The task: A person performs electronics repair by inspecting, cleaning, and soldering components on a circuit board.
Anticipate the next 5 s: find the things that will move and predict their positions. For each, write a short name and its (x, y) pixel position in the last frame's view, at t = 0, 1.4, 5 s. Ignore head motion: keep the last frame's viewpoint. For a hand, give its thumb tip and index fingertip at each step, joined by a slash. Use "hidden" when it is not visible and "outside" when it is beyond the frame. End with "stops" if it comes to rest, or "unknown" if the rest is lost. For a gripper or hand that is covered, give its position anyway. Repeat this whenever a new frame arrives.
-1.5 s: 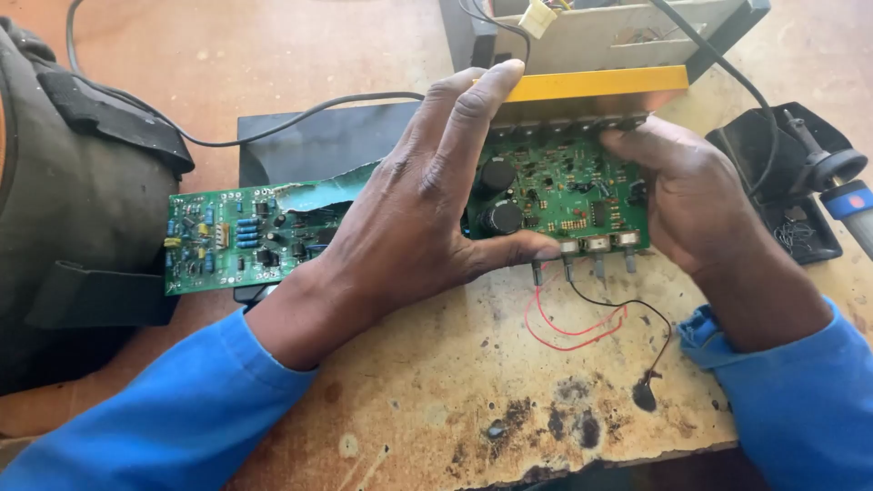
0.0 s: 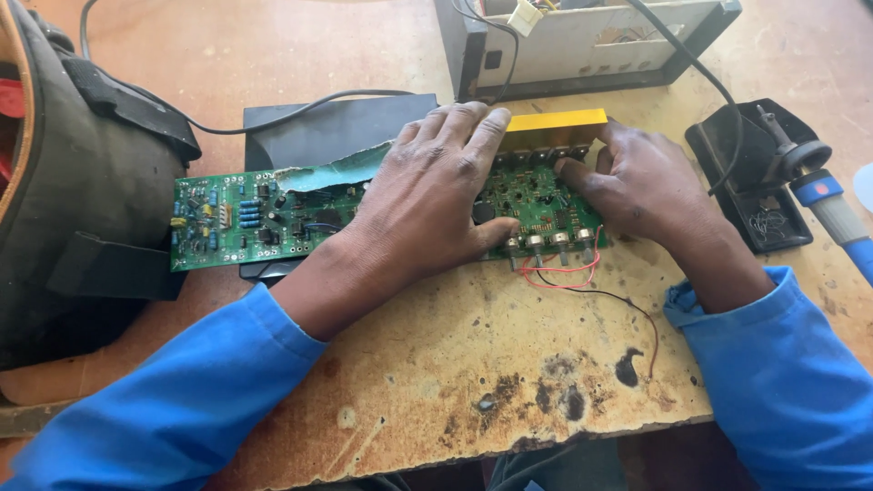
green circuit board with yellow heatsink: (539, 188) (535, 222) (535, 222)
long green circuit board: (314, 221) (368, 215) (424, 151)
teal sandpaper strip: (331, 172) (354, 173) hidden
left hand: (519, 228)/(506, 109) (352, 196)/(334, 168) (276, 148)/(318, 148)
right hand: (558, 161)/(575, 158) (414, 261)/(400, 158) (566, 191)/(562, 85)

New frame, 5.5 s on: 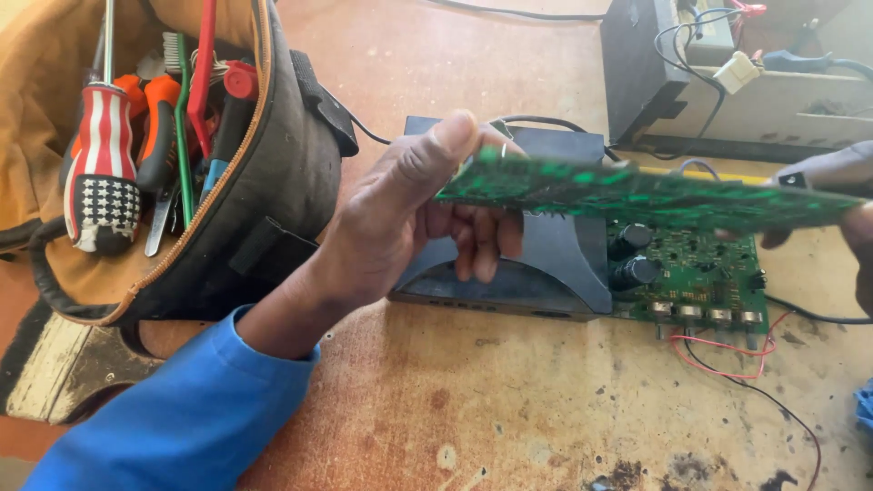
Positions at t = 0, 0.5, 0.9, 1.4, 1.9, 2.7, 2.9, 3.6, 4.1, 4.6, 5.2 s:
green circuit board with yellow heatsink: (689, 262) (689, 262) (689, 262) (689, 262) (689, 262) (689, 262) (689, 262) (689, 262) (749, 290) (728, 161) (715, 173)
long green circuit board: (655, 195) (658, 208) (647, 206) (622, 220) (774, 252) (782, 253) (780, 251) (702, 176) (655, 212) (649, 230) (661, 247)
black GOtv decoder box: (525, 245) (525, 245) (525, 245) (525, 245) (525, 245) (525, 245) (525, 245) (472, 141) (446, 134) stops
left hand: (456, 125)/(522, 191) (462, 143)/(600, 226) (462, 141)/(600, 229) (569, 264)/(577, 274) (773, 347)/(768, 376) (749, 340)/(732, 352) (732, 333)/(723, 343) (634, 229)/(630, 247) (586, 257)/(574, 283) (564, 284)/(570, 290) (567, 313)/(556, 340)

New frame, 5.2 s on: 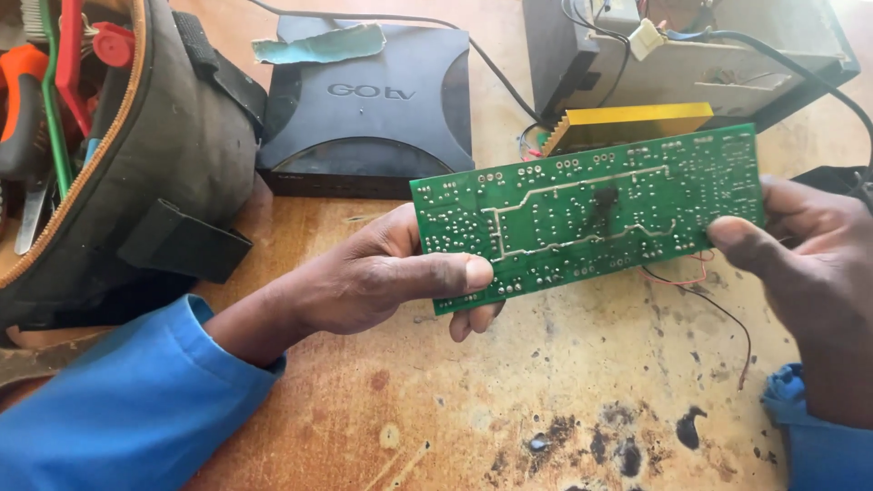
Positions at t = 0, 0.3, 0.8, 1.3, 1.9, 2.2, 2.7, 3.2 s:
long green circuit board: (589, 215) (578, 226) (562, 232) (576, 219) (575, 256) (574, 257) (586, 243) (586, 243)
thin solder wire: hidden hidden hidden hidden hidden hidden (547, 301) (624, 294)
left hand: (489, 276)/(483, 306) (452, 266)/(508, 293) (480, 281)/(509, 297) (422, 221)/(494, 255) (468, 285)/(437, 264) (480, 288)/(414, 274) (543, 323)/(558, 307) (598, 305)/(563, 323)
right hand: (713, 217)/(697, 193) (697, 228)/(675, 215) (665, 240)/(638, 247) (684, 239)/(667, 237) (768, 237)/(757, 252) (648, 270)/(628, 265) (559, 304)/(572, 295) (661, 276)/(650, 290)

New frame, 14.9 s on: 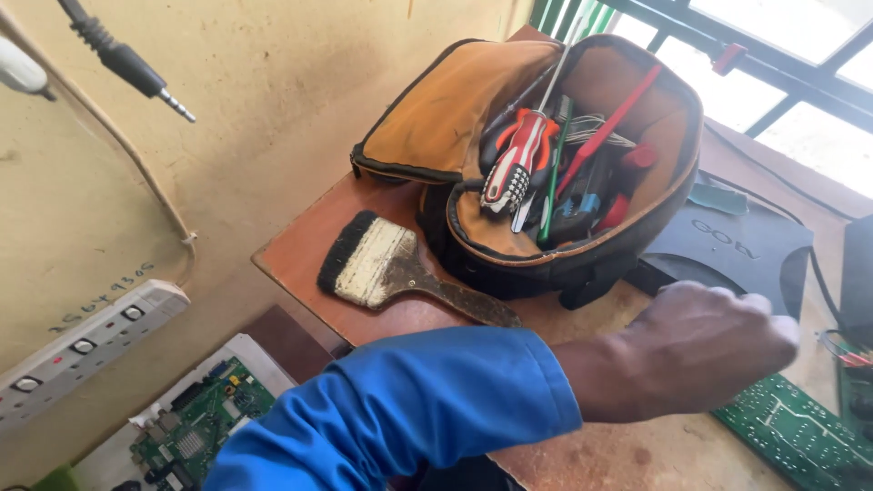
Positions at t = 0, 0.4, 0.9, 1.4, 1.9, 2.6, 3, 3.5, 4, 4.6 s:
green toothbrush: (554, 170) (554, 170) (554, 170) (619, 275) (681, 373) (690, 376) (690, 383) (678, 405) (613, 433) (635, 443)
left hand: (743, 339)/(752, 352) (581, 145)/(583, 143) unknown

